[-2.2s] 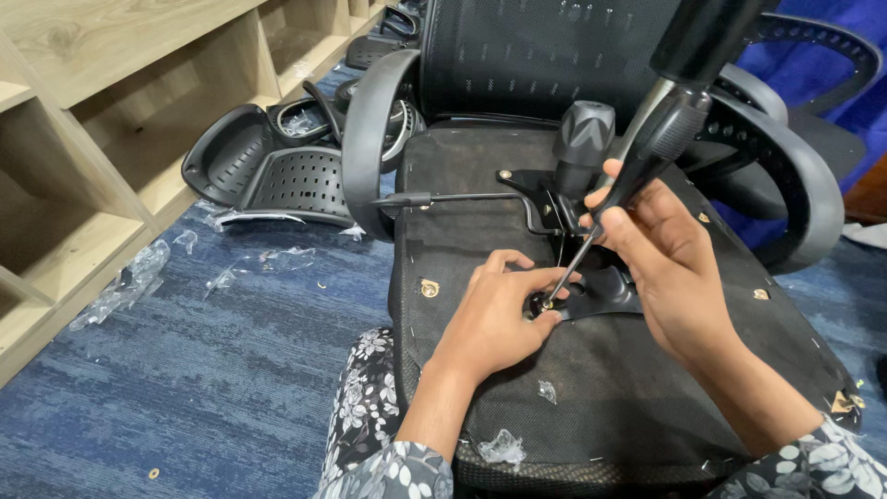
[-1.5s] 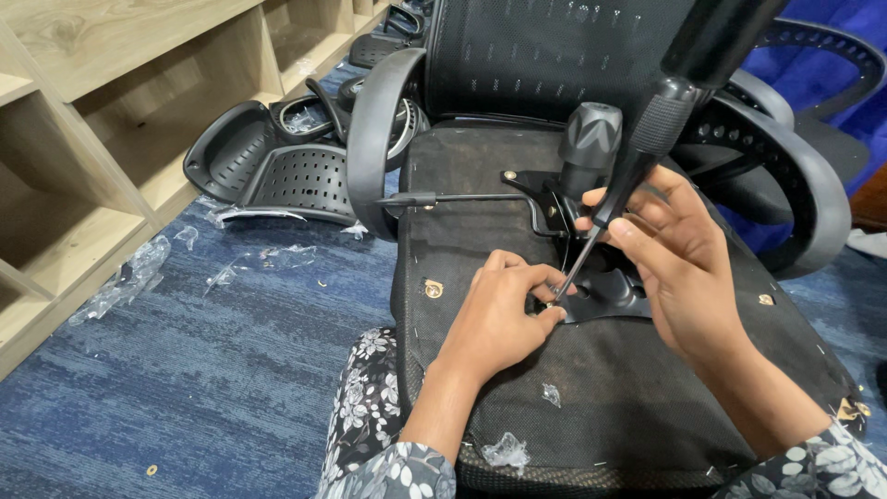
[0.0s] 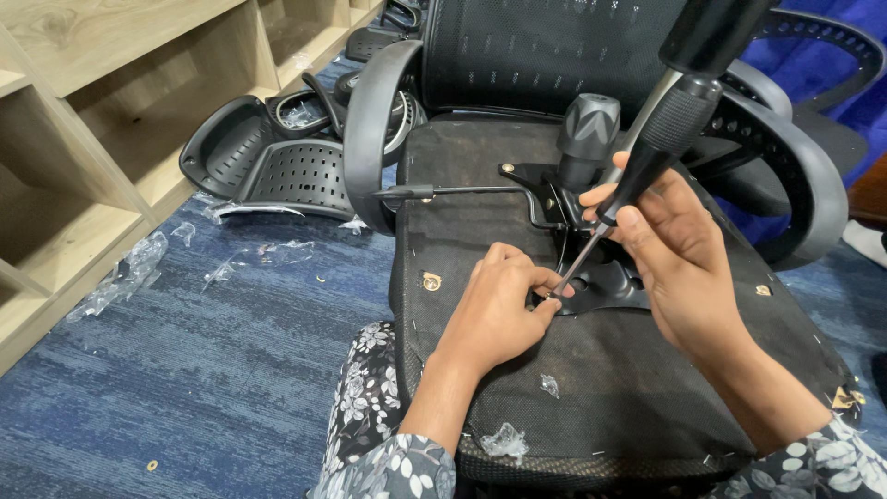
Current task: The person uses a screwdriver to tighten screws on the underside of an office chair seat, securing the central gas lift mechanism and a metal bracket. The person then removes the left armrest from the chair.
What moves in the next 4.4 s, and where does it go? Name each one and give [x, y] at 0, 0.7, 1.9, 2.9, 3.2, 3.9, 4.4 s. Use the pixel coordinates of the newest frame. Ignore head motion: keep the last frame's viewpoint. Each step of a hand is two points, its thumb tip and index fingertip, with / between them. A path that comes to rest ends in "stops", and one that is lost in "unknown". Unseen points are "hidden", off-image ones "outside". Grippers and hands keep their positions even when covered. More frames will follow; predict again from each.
black-handled screwdriver: [638, 175] [649, 185] [652, 191] [654, 191] [658, 195] [668, 195] [669, 193]
right hand: [622, 213]/[617, 158] [608, 227]/[609, 171] [624, 225]/[615, 177] [626, 233]/[630, 174] [637, 231]/[641, 174] [634, 231]/[658, 185] [634, 229]/[661, 182]

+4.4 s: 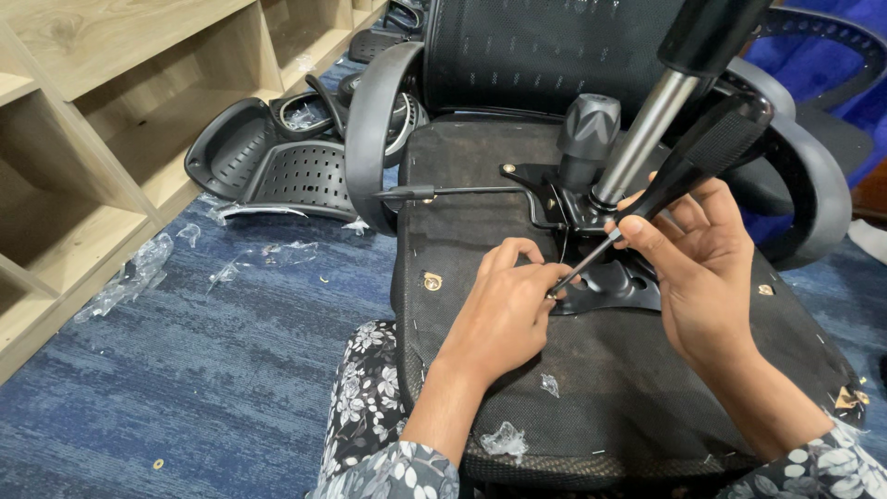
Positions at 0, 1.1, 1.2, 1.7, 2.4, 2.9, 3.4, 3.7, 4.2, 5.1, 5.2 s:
black-handled screwdriver: [665, 189] [669, 188] [675, 189] [682, 241] [673, 239] [669, 236] stops
left hand: [546, 305]/[570, 275] [571, 299]/[539, 278] [573, 299]/[535, 278] [555, 305]/[579, 281] [553, 300]/[570, 289] [552, 299]/[564, 282] [568, 301]/[537, 281] [557, 306]/[574, 292] [563, 297]/[564, 290] [561, 294]/[541, 286] [564, 293]/[537, 281]
right hand: [630, 225]/[657, 177] [632, 226]/[664, 187] [636, 221]/[669, 193] [687, 227]/[686, 230] [677, 226]/[676, 236] [676, 224]/[674, 233] [669, 227]/[672, 232] stops

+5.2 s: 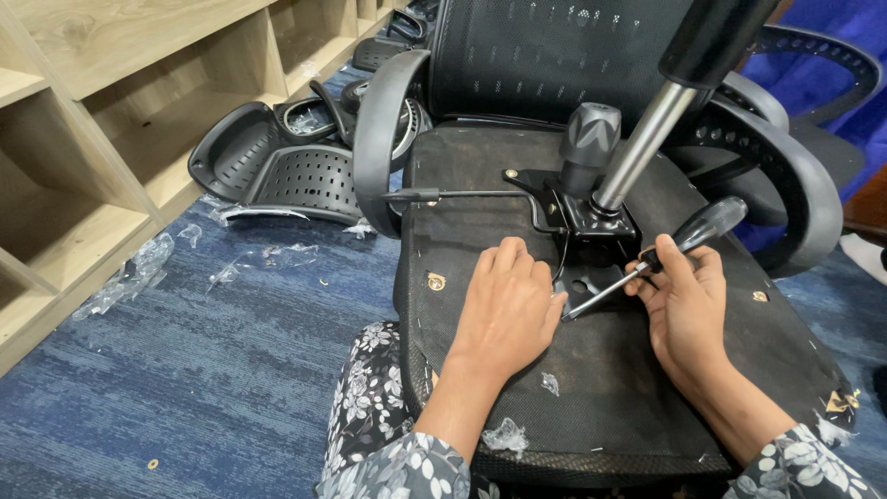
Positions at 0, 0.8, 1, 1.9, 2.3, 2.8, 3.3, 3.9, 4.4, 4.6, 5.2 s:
black-handled screwdriver: [665, 252] [667, 249] [671, 248] [694, 234] [688, 243] [683, 231] [698, 229] [676, 186] [666, 191] [666, 195] [629, 178]
left hand: [564, 298]/[538, 285] [568, 283]/[545, 290] [576, 291]/[550, 290] [557, 297]/[569, 273] [540, 293]/[563, 288] [547, 296]/[554, 286] [562, 313]/[561, 288] [564, 306]/[548, 298] [556, 294]/[566, 271] [560, 282]/[573, 271] [562, 284]/[568, 280]
right hand: [669, 241]/[674, 245] [670, 236]/[677, 241] [673, 236]/[677, 240] [713, 224]/[706, 210] [699, 238]/[679, 216] [697, 227]/[674, 220] [698, 233]/[684, 210] [650, 211]/[659, 167] [623, 229]/[648, 170] [633, 229]/[662, 167] [612, 216]/[622, 156]

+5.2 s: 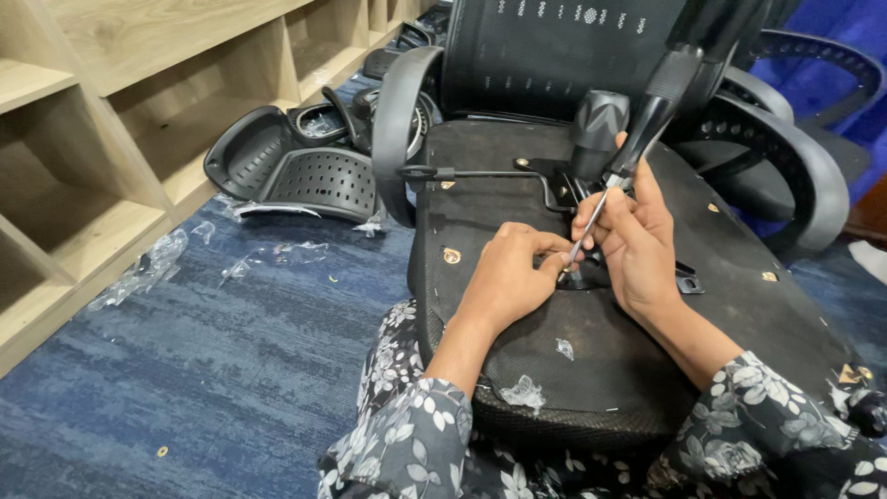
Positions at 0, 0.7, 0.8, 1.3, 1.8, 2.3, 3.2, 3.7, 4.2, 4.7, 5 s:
black-handled screwdriver: [631, 155] [623, 151] [629, 147] [617, 135] [631, 143] [641, 141] [612, 157] [671, 133] [646, 145] stops
right hand: [615, 191]/[624, 136] [604, 182]/[599, 140] [613, 166]/[594, 141] [615, 147]/[603, 131] [643, 130]/[614, 132] [659, 138]/[633, 119] [619, 161]/[584, 159] [694, 118]/[664, 97] [663, 141]/[635, 115] stops

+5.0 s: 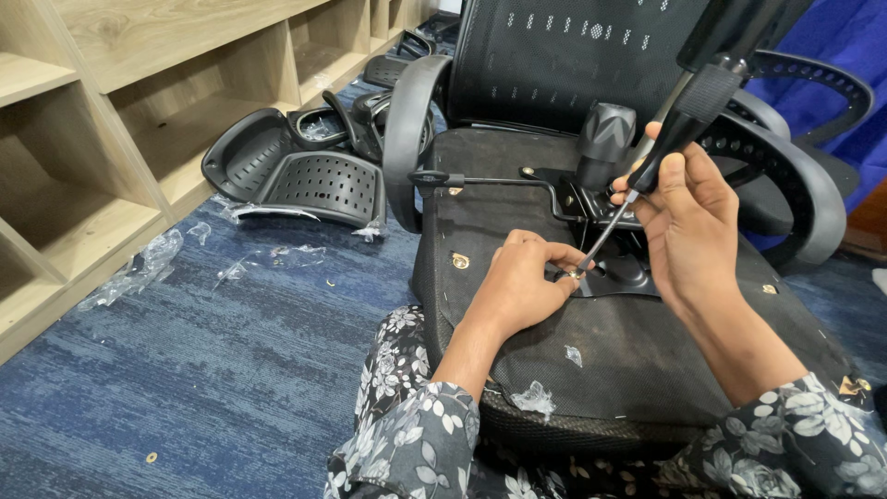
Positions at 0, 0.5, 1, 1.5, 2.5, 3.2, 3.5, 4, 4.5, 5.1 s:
black-handled screwdriver: [658, 157] [656, 159] [653, 158] [647, 159] [638, 155] [645, 161] [641, 153] [647, 155] [627, 158] [639, 158]
right hand: [675, 153]/[648, 130] [671, 158]/[644, 133] [666, 162]/[636, 139] [660, 154]/[639, 163] [650, 153]/[638, 168] [687, 142]/[623, 172] [677, 136]/[629, 157] [684, 133]/[637, 167] [621, 177]/[601, 194] [671, 133]/[625, 124]

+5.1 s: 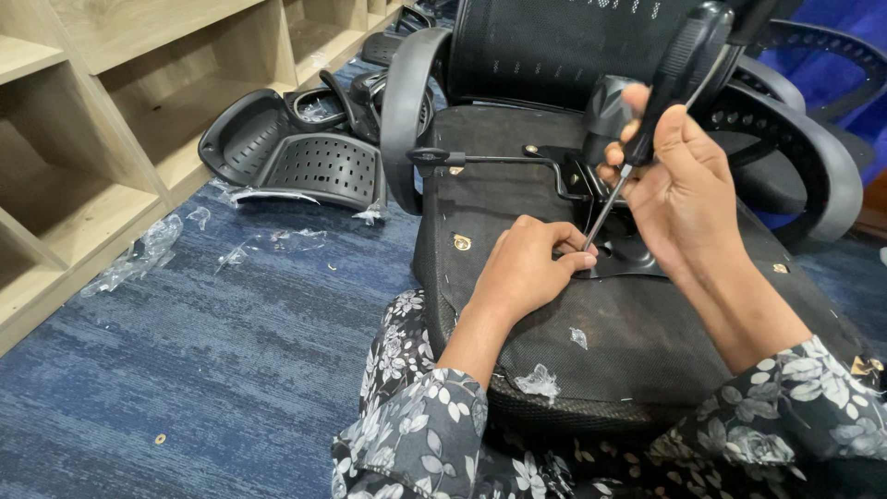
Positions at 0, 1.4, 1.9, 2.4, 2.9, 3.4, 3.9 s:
black-handled screwdriver: [646, 136] [689, 147] [693, 143] [671, 210] [680, 221] [666, 215] [669, 213]
right hand: [680, 108]/[632, 99] [692, 123]/[692, 161] [800, 101]/[689, 164] [743, 179]/[686, 194] [717, 193]/[686, 200] [708, 184]/[669, 201] [710, 180]/[671, 199]

